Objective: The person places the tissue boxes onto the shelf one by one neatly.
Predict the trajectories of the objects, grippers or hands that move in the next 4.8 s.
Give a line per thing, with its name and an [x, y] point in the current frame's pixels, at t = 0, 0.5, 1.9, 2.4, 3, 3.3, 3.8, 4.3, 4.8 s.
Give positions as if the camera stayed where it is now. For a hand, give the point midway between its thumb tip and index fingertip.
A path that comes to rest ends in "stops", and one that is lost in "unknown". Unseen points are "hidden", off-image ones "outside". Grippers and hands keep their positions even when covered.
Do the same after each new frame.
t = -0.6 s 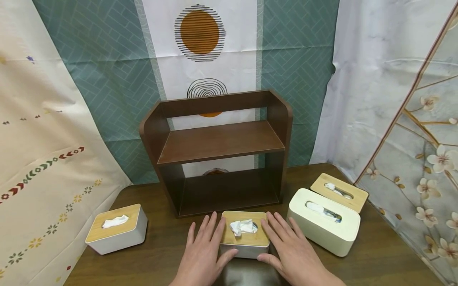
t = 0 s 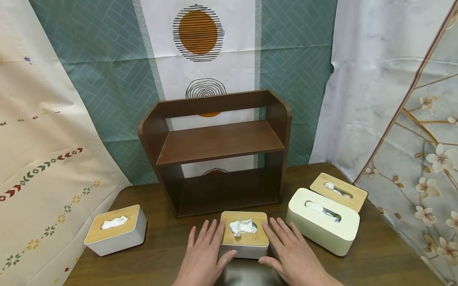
small white tissue box with wooden lid: [244, 234] [244, 234] [242, 230] [236, 223] [227, 213] [222, 211] [218, 203] [212, 198] [208, 195]
left hand: [228, 237] [229, 238] [226, 232] [221, 224] [211, 216] [209, 214] [204, 207] [199, 201] [195, 197]
right hand: [258, 242] [259, 243] [256, 232] [249, 225] [239, 214] [235, 210] [229, 203] [223, 196] [217, 191]

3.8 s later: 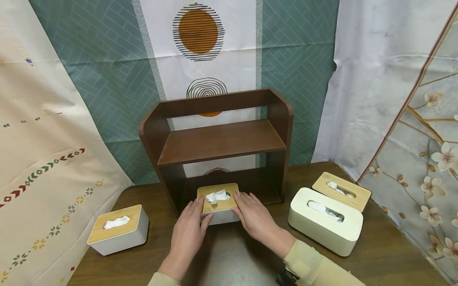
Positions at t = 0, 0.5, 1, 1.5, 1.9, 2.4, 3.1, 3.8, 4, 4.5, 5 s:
small white tissue box with wooden lid: [219, 203] [213, 198] [209, 195] [208, 194] [207, 193] stops
left hand: [205, 207] [200, 201] [196, 197] [194, 195] [193, 195] [193, 195] [191, 195] [196, 194] [198, 194] [209, 194] [226, 196]
right hand: [231, 202] [224, 196] [219, 191] [215, 191] [213, 192] [214, 192] [213, 192] [222, 194] [226, 195] [243, 200] [259, 204]

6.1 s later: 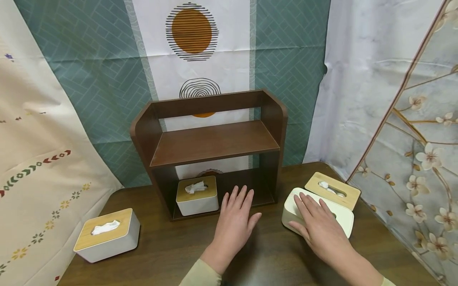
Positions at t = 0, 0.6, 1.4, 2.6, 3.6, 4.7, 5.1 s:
large cream tissue box: [318, 218] [318, 218] [318, 218] [316, 221] [309, 221] [279, 216] [266, 213]
left hand: [255, 203] [273, 206] [296, 210] [296, 216] [290, 218] [261, 217] [249, 215]
right hand: [290, 211] [308, 216] [324, 226] [332, 227] [326, 227] [296, 220] [284, 215]

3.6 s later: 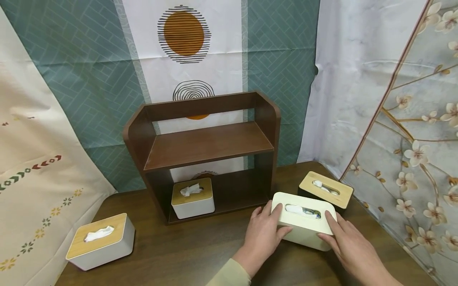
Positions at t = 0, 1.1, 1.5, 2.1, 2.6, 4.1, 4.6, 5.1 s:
large cream tissue box: [303, 220] [275, 216] [262, 213] [251, 206] [248, 203] [243, 198] stops
left hand: [285, 217] [257, 218] [245, 216] [234, 211] [231, 207] [230, 204] [228, 202] [235, 211]
right hand: [321, 225] [291, 220] [279, 214] [267, 204] [263, 200] [258, 199] [257, 197] [254, 206]

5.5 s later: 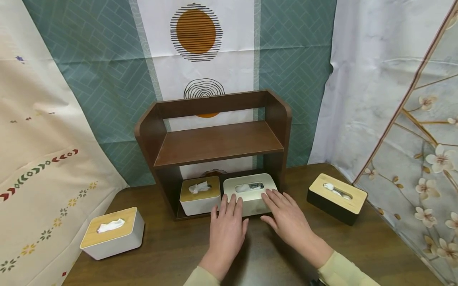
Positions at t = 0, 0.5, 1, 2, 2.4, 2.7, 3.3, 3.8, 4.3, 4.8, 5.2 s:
left hand: [243, 209] [241, 205] [240, 203] [246, 203] [256, 203] [266, 204] [288, 207] [302, 206] [311, 200] [316, 195] [319, 193]
right hand: [260, 206] [258, 203] [258, 201] [263, 205] [277, 210] [289, 212] [311, 215] [324, 215] [330, 214] [335, 213] [337, 213]

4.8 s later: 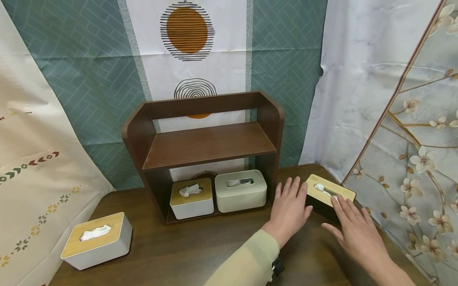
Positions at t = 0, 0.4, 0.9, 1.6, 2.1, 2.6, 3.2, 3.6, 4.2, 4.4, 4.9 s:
black tissue box with wooden lid: [328, 197] [328, 197] [328, 197] [328, 197] [328, 197] [328, 197] [327, 199] [326, 201] [323, 205] [322, 207] [318, 211]
right hand: [326, 213] [328, 213] [331, 213] [331, 213] [330, 212] [327, 212] [327, 215] [327, 218] [326, 223] [326, 225] [324, 229]

